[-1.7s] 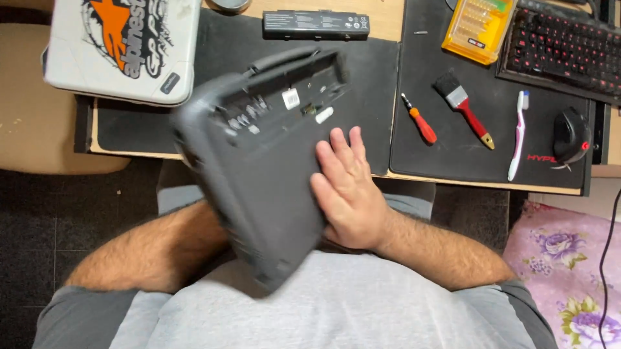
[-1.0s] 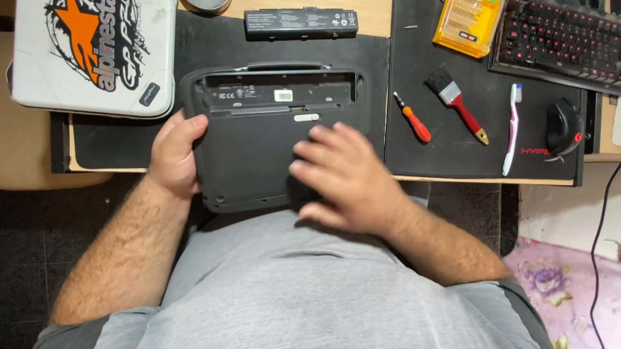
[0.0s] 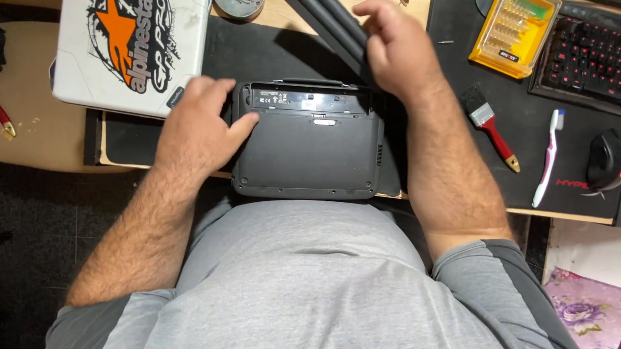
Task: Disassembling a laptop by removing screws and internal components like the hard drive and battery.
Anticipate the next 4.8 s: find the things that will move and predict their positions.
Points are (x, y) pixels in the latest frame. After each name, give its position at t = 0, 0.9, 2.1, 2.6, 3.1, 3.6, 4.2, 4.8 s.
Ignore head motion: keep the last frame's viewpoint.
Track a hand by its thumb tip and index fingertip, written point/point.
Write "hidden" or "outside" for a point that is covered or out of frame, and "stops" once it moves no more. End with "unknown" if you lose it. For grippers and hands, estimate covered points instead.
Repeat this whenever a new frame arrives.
black laptop battery: (332, 27) (320, 64) (310, 103) (304, 101) (307, 98) (307, 97) (307, 97) (320, 100)
left hand: (257, 116)/(230, 82) (309, 51)/(317, 39) (281, 119)/(278, 92) (275, 114)/(274, 95) (276, 113)/(272, 94) (265, 101)/(274, 99) (267, 103)/(272, 96) (293, 175)/(270, 110)
right hand: (380, 41)/(358, 11) (383, 37)/(384, 24) (338, 123)/(329, 102) (337, 124)/(337, 106) (337, 123)/(340, 101) (346, 120)/(343, 105) (333, 120)/(345, 100) (352, 114)/(373, 82)

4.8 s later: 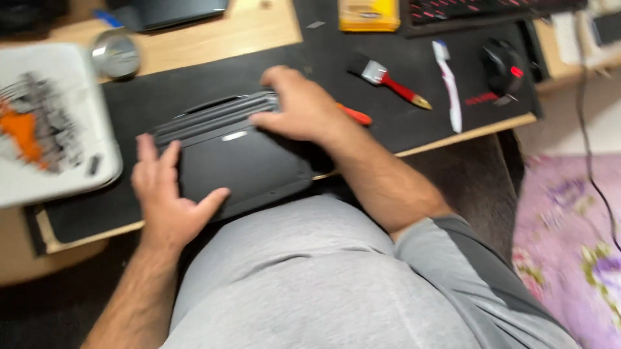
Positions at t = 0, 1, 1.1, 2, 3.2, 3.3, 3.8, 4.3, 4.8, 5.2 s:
black netbook: (236, 158) (101, 243) outside (12, 212) outside stops
white netbook with star sticker: (49, 124) (49, 124) (49, 124) (49, 124) (17, 137) (2, 145) outside (194, 132) (259, 122) (248, 128)
white and grey laptop battery: hidden hidden hidden hidden hidden hidden hidden (197, 105) (254, 77) (235, 89)
left hand: (226, 193)/(175, 145) (91, 317)/(27, 315) outside (30, 198)/(30, 189) outside outside outside (271, 224)/(268, 172) (194, 120)/(168, 93) (204, 157)/(181, 133)
right hand: (254, 119)/(263, 84) outside (259, 311)/(230, 316) (260, 217)/(256, 215) (355, 186)/(355, 184) (358, 182)/(358, 180) (317, 210)/(309, 201) (234, 232)/(232, 151) (305, 121)/(303, 94) (287, 113)/(305, 76)

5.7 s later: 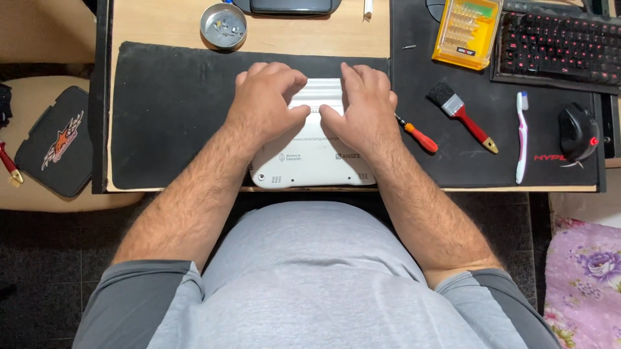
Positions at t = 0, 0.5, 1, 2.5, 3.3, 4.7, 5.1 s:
white and grey laptop battery: (316, 90) (320, 89) (324, 78) (308, 45) hidden hidden hidden
orange-red screwdriver: (417, 135) (417, 135) (417, 135) (417, 132) (397, 145) (369, 139) (368, 139)
left hand: (306, 107)/(306, 86) (303, 108)/(300, 100) (297, 77)/(295, 79) (328, 98)/(326, 71) unknown
right hand: (325, 108)/(344, 66) (333, 109)/(334, 64) (340, 98)/(348, 68) (415, 154)/(422, 131) (399, 151)/(410, 133) (373, 139)/(372, 129) (369, 142)/(367, 133)

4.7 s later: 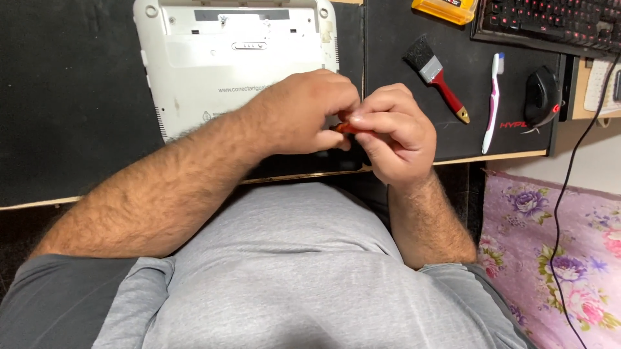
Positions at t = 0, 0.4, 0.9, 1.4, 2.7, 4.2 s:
orange-red screwdriver: (345, 127) (344, 126) (351, 124) (350, 128) (342, 126) (384, 119)
left hand: (347, 131)/(346, 120) (344, 130)/(350, 125) (354, 134)/(345, 123) (351, 137)/(343, 130) (349, 136)/(342, 124) (334, 136)/(348, 118)
right hand: (355, 134)/(352, 121) (348, 136)/(347, 124) (360, 135)/(353, 116) (357, 138)/(351, 119) (345, 137)/(346, 123) (402, 128)/(419, 109)

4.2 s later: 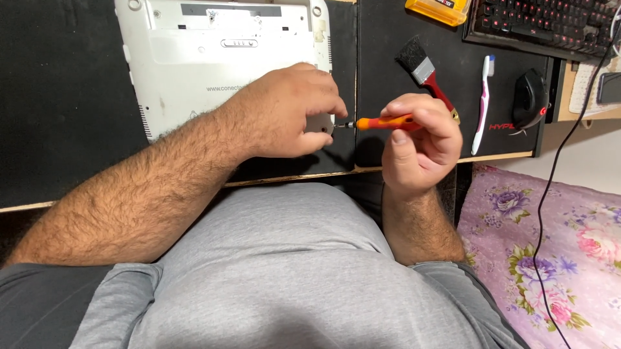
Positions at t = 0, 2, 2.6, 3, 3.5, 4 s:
orange-red screwdriver: (380, 123) (325, 41) (325, 42) (327, 44) (483, 8) (423, 25)
round metal tin of screws: hidden outside outside outside (377, 24) (386, 38)
left hand: (328, 138)/(342, 119) outside outside outside (356, 58)/(370, 3) (359, 67)/(386, 6)
right hand: (398, 132)/(416, 114) (303, 33)/(302, 35) (303, 37)/(302, 38) (306, 37)/(306, 37) outside (407, 26)/(405, 23)

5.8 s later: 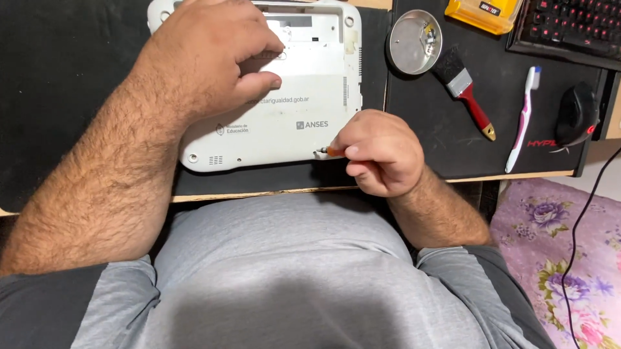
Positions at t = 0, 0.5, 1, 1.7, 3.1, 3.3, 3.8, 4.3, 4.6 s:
orange-red screwdriver: (334, 150) (325, 158) (326, 161) (328, 165) stops
left hand: (281, 84)/(276, 50) (280, 84)/(276, 52) (329, 175)/(328, 161) (335, 156)/(316, 154) (334, 157)/(325, 153) (338, 159)/(331, 153) (340, 158)/(334, 155) (339, 157)/(332, 152) (332, 158)/(326, 157)
right hand: (354, 166)/(350, 152) (333, 176)/(336, 162) (338, 176)/(321, 159) (324, 182)/(327, 168) (340, 181)/(325, 160) (339, 174)/(323, 160) (336, 174)/(329, 159) (335, 173)/(327, 159) (329, 184)/(323, 163)

